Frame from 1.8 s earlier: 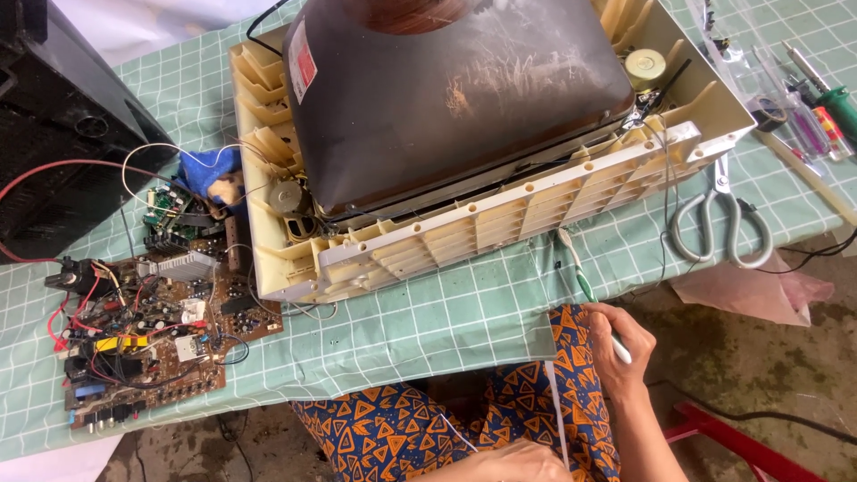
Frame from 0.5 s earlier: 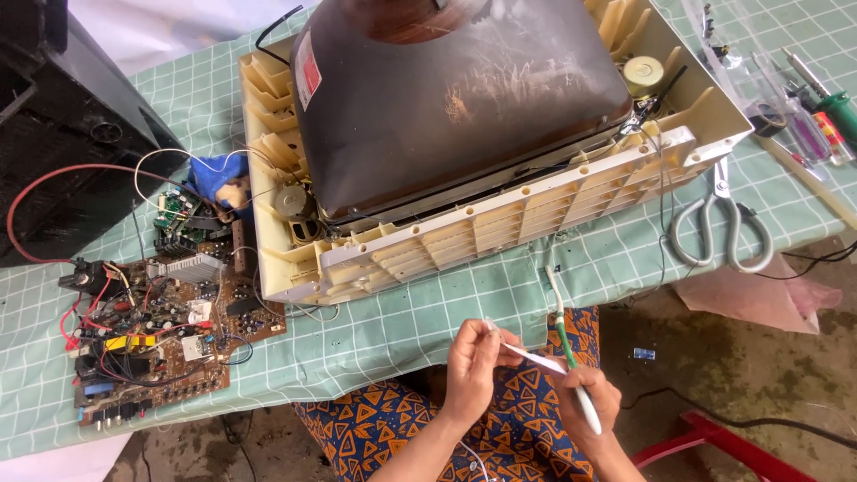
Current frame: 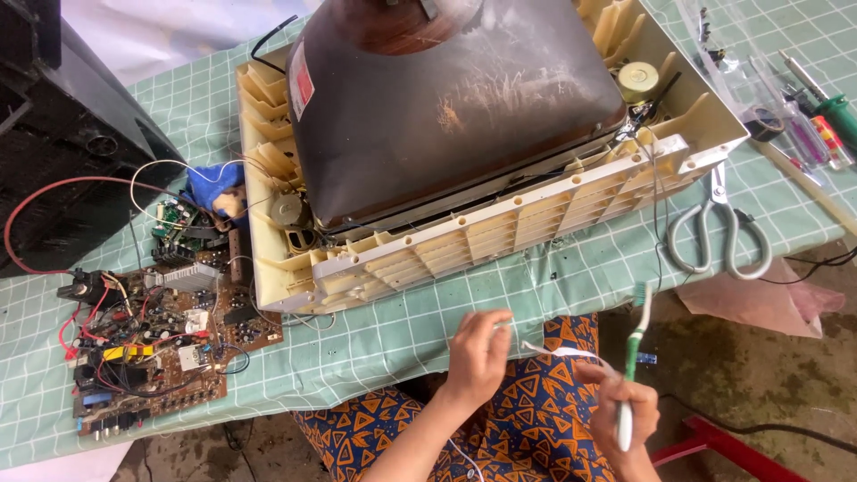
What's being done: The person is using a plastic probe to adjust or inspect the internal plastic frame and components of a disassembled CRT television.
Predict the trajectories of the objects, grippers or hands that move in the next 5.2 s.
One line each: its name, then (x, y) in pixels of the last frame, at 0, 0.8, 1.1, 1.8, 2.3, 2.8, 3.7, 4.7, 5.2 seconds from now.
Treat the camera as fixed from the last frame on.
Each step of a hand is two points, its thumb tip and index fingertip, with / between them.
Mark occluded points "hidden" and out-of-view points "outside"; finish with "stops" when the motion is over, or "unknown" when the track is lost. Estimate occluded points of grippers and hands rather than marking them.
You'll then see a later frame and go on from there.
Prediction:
green and white toothbrush: (632, 359) (650, 349) (650, 351) (607, 356) (574, 369) (430, 379) (384, 320) (365, 327) (365, 327)
strip of white tape: (569, 352) (592, 361) (590, 363) (555, 374) (494, 386) (360, 425) (376, 385) (542, 323) (543, 320)
left hand: (510, 328)/(516, 318) (536, 332)/(536, 301) (534, 338)/(546, 314) (558, 387)/(558, 358) (485, 369)/(493, 363) (345, 383)/(367, 381) (380, 358)/(393, 364) (554, 347)/(557, 351) (559, 349)/(561, 355)
right hand: (610, 382)/(608, 388) (626, 366)/(629, 379) (624, 370)/(627, 382) (578, 384)/(583, 394) (539, 418)/(551, 413) (438, 403)/(425, 397) (421, 332)/(416, 313) (529, 277)/(534, 277) (526, 272)/(531, 269)

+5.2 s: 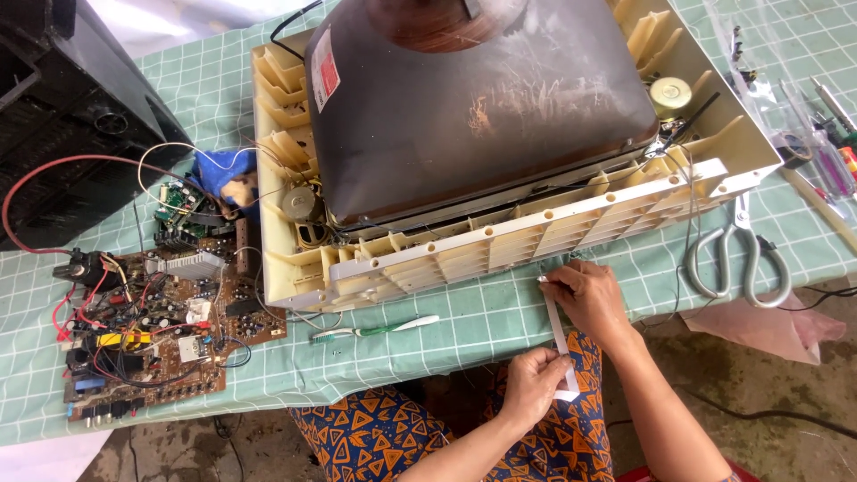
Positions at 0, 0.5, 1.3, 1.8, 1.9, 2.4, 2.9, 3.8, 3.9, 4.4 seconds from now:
strip of white tape: (557, 332) (555, 328) (557, 328) (557, 316) (557, 316) (554, 313) (559, 327) (550, 314) (552, 313) (554, 307)
left hand: (570, 361)/(572, 368) (567, 367)/(568, 380) (559, 416)/(554, 420) (551, 318)/(554, 288) (552, 320)/(551, 287) (557, 339)/(550, 285) (549, 350)/(551, 285) (557, 338)/(549, 285) (554, 330)/(551, 288) (562, 341)/(556, 280)
right hand: (543, 283)/(549, 280) (545, 284)/(542, 271) (549, 292)/(546, 267) (558, 352)/(555, 347) (553, 351)/(551, 354) (547, 345)/(542, 358) (552, 374)/(552, 393) (540, 347)/(549, 362) (541, 341)/(548, 353) (540, 364)/(536, 367)

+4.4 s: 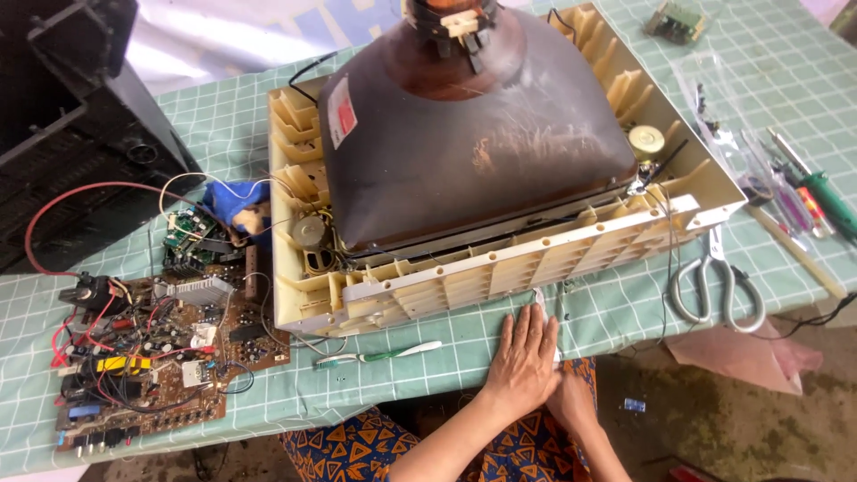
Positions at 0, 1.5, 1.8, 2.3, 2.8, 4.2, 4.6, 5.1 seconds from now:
green and white toothbrush: (379, 355) (379, 355) (379, 355) (439, 352) (452, 363) (480, 346) (501, 345) (500, 343)
left hand: (561, 376)/(555, 315) (504, 392)/(503, 369) (415, 386)/(412, 374) (375, 387)/(373, 372) (454, 362)/(456, 352) (364, 306)/(359, 285) stops
right hand: (539, 399)/(536, 403) (542, 360)/(542, 344) (449, 368)/(445, 351) (464, 371)/(466, 354) (474, 392)/(477, 374) (496, 370)/(486, 345) (515, 370)/(508, 344) (517, 370)/(510, 344)

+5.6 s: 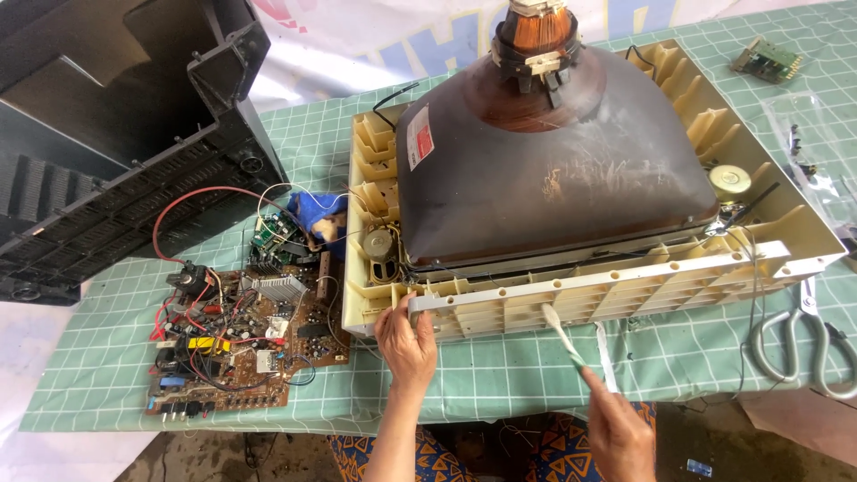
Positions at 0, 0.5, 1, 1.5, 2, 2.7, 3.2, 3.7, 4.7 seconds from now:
green and white toothbrush: (583, 367) (564, 361) (537, 375) (502, 369) (533, 363) (527, 363) (525, 365) (606, 370) (619, 368)
right hand: (591, 401)/(587, 375) (581, 394)/(574, 368) (558, 401)/(551, 378) (526, 396)/(520, 369) (556, 392)/(546, 368) (547, 393)/(540, 367) (547, 392)/(538, 367) (615, 398)/(612, 372) (623, 397)/(622, 372)

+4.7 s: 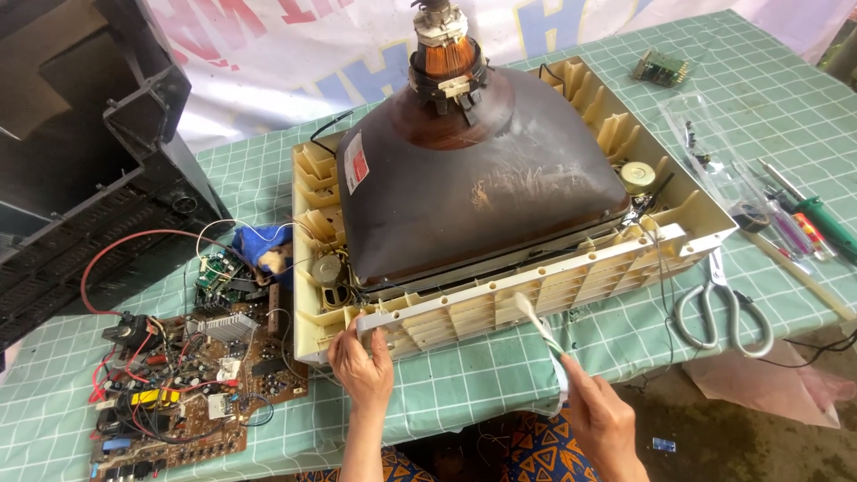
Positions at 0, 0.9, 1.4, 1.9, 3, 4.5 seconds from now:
green and white toothbrush: (560, 355) (586, 343) (588, 343) (629, 330) (655, 328) (678, 309)
right hand: (573, 383)/(567, 359) (597, 376)/(596, 350) (598, 377)/(598, 351) (635, 362)/(639, 338) (656, 361)/(662, 336) (672, 351)/(677, 326)

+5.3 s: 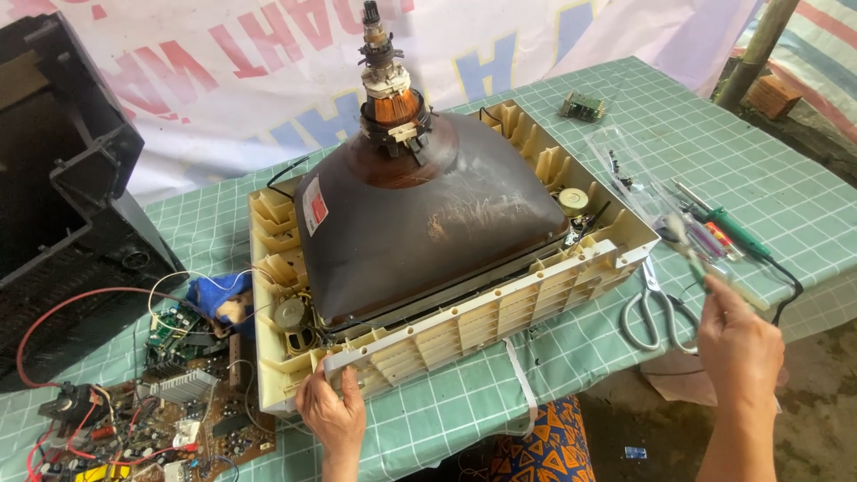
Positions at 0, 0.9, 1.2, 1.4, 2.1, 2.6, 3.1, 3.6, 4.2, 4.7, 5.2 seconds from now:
green and white toothbrush: (704, 274) (646, 321) (633, 336) (652, 333) (643, 320) (630, 327) (642, 325) (633, 344) (595, 350) (603, 348) (592, 352)
right hand: (716, 300)/(709, 277) (651, 349)/(649, 326) (644, 364)/(642, 340) (653, 359)/(653, 335) (650, 345)/(650, 323) (643, 350)/(639, 328) (647, 349)/(642, 329) (637, 371)/(637, 348) (607, 376)/(604, 353) (612, 374)/(607, 352) (602, 384)/(599, 358)

